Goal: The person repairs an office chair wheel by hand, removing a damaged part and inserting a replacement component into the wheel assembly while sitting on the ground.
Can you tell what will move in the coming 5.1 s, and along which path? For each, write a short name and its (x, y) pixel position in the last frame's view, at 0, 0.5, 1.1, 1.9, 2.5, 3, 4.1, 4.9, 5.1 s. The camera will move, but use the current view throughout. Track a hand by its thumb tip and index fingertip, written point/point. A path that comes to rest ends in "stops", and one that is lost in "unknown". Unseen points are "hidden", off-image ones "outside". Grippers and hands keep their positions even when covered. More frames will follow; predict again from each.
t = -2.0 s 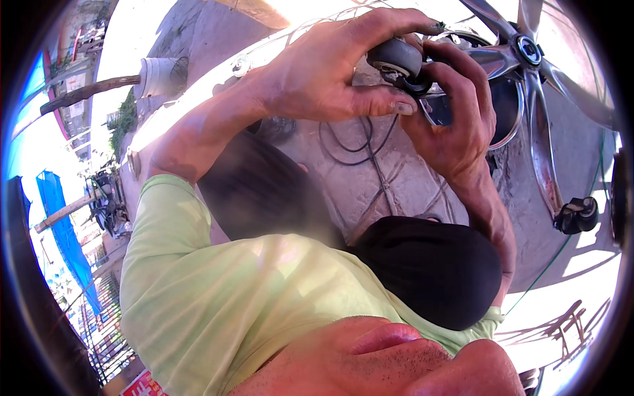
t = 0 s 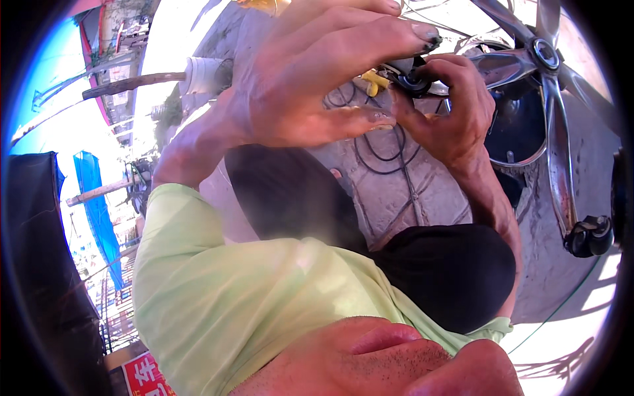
gray and black caster wheel: (404, 71) (393, 61) (396, 60) (395, 56) (393, 60) (396, 55) (410, 59) (410, 71) (410, 66)
left hand: (395, 97)/(410, 34) (348, 41)/outside (386, 48)/(406, 52) (390, 93)/(397, 22) (392, 90)/(399, 19) (389, 85)/(394, 26) (377, 98)/(397, 69) (375, 103)/(400, 75) (374, 109)/(404, 76)
right hand: (399, 87)/(426, 62) (397, 88)/(424, 67) (399, 87)/(422, 68) (408, 86)/(419, 59) (410, 89)/(412, 64) (407, 85)/(416, 61) (409, 90)/(423, 64) (404, 102)/(431, 81) (407, 99)/(427, 75)

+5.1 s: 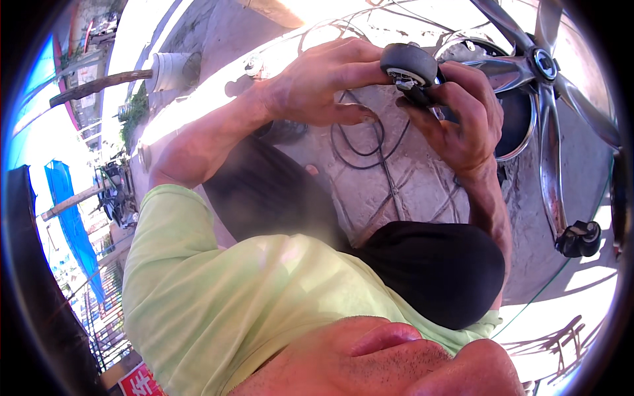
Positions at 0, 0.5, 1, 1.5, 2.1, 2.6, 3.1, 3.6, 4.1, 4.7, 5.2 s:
gray and black caster wheel: (410, 67) (408, 70) (409, 76) (408, 72) (409, 57) (431, 54) (393, 50) (388, 54) (400, 57) (434, 55) (406, 53)
left hand: (365, 110)/(403, 78) (365, 110)/(402, 79) (366, 108)/(399, 84) (364, 107)/(398, 81) (381, 90)/(397, 40) (368, 89)/(389, 67) (357, 73)/(369, 66) (353, 69)/(369, 66) (361, 66)/(382, 60) (401, 90)/(421, 46) (392, 88)/(411, 20)
right hand: (405, 103)/(436, 83) (406, 102)/(436, 80) (409, 101)/(428, 89) (409, 102)/(430, 88) (409, 94)/(429, 77) (450, 81)/(455, 51) (482, 92)/(487, 57) (467, 91)/(481, 56) (461, 84)/(480, 63) (443, 93)/(450, 65) (431, 87)/(428, 67)

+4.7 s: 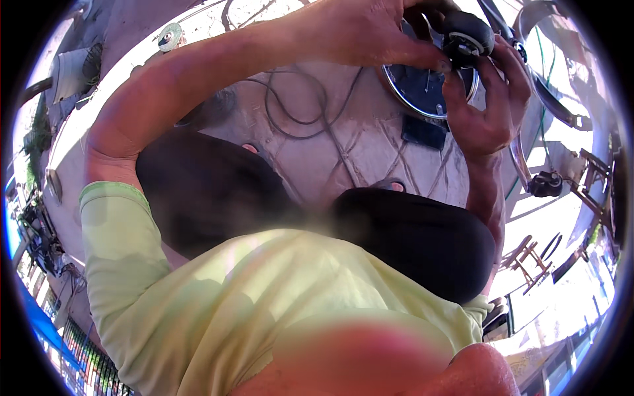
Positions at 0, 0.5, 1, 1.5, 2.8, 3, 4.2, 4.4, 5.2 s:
gray and black caster wheel: (467, 39) (449, 31) (453, 36) (455, 40) (449, 43) (451, 44) (442, 40) (436, 37) (441, 43)
left hand: (448, 67)/(457, 27) (437, 62)/(472, 9) (445, 55)/(493, 17) (449, 61)/(496, 20) (434, 53)/(485, 27) (432, 54)/(484, 27) (434, 67)/(472, 18) (432, 47)/(433, 21) (458, 46)/(436, 31)
right hand: (453, 68)/(474, 49) (450, 63)/(466, 49) (447, 65)/(483, 50) (447, 75)/(480, 51) (438, 65)/(477, 51) (443, 68)/(485, 51) (461, 56)/(448, 40) stops

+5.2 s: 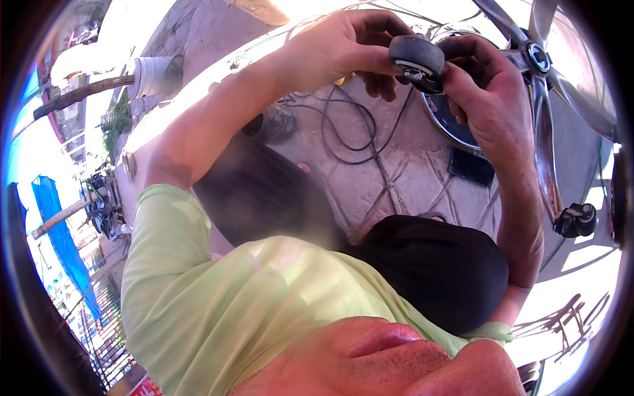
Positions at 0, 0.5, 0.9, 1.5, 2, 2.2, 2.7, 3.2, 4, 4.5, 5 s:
gray and black caster wheel: (417, 60) (422, 58) (424, 60) (418, 63) (406, 60) (405, 57) (405, 46) (449, 39) (475, 45) (487, 61) (532, 94)
left hand: (412, 58)/(415, 49) (367, 83)/(395, 63) (368, 89)/(407, 72) (377, 101)/(410, 76) (393, 94)/(401, 65) (392, 91)/(397, 64) (345, 38)/(340, 23) (323, 83)/(318, 75) (348, 100)/(348, 91) (234, 43)/(233, 36) (247, 41)/(247, 40)
right hand: (441, 67)/(435, 52) (443, 62)/(436, 51) (442, 67)/(433, 54) (444, 73)/(430, 53) (440, 70)/(424, 45) (435, 68)/(418, 41) (438, 71)/(425, 46) (450, 64)/(434, 44) (462, 65)/(451, 39) (469, 69)/(455, 48) (484, 76)/(475, 54)

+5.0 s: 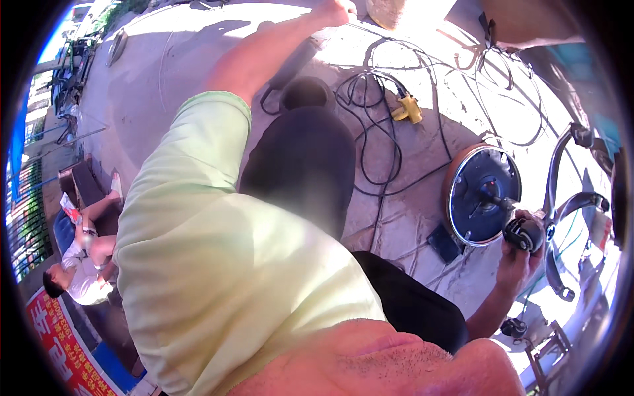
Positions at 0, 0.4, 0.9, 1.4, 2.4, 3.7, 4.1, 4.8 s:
gray and black caster wheel: (523, 234) (510, 293) (466, 311) (496, 243) (514, 207) (512, 214) stops
left hand: (350, 15)/(349, 14) (366, 20)/(364, 18) (375, 22)/(372, 18) (420, 43)/(429, 34) (510, 193)/(520, 187) (502, 209)/(511, 205) (505, 217)/(515, 209) (507, 209)/(516, 207)
right hand: (527, 240)/(527, 215) (522, 265)/(524, 235) (521, 257)/(529, 227) (521, 241)/(529, 217) (518, 229)/(524, 208) (517, 234)/(518, 213) (513, 233)/(507, 213) (517, 236)/(511, 216)

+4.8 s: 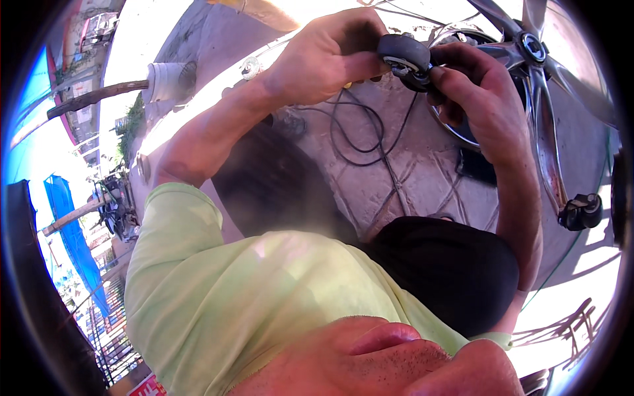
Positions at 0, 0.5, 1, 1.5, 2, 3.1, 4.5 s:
left hand: (381, 63)/(391, 50) (385, 66)/(393, 51) (376, 64)/(385, 53) (381, 65)/(395, 53) (379, 62)/(397, 51) (370, 49)/(369, 38) (363, 50)/(372, 34)

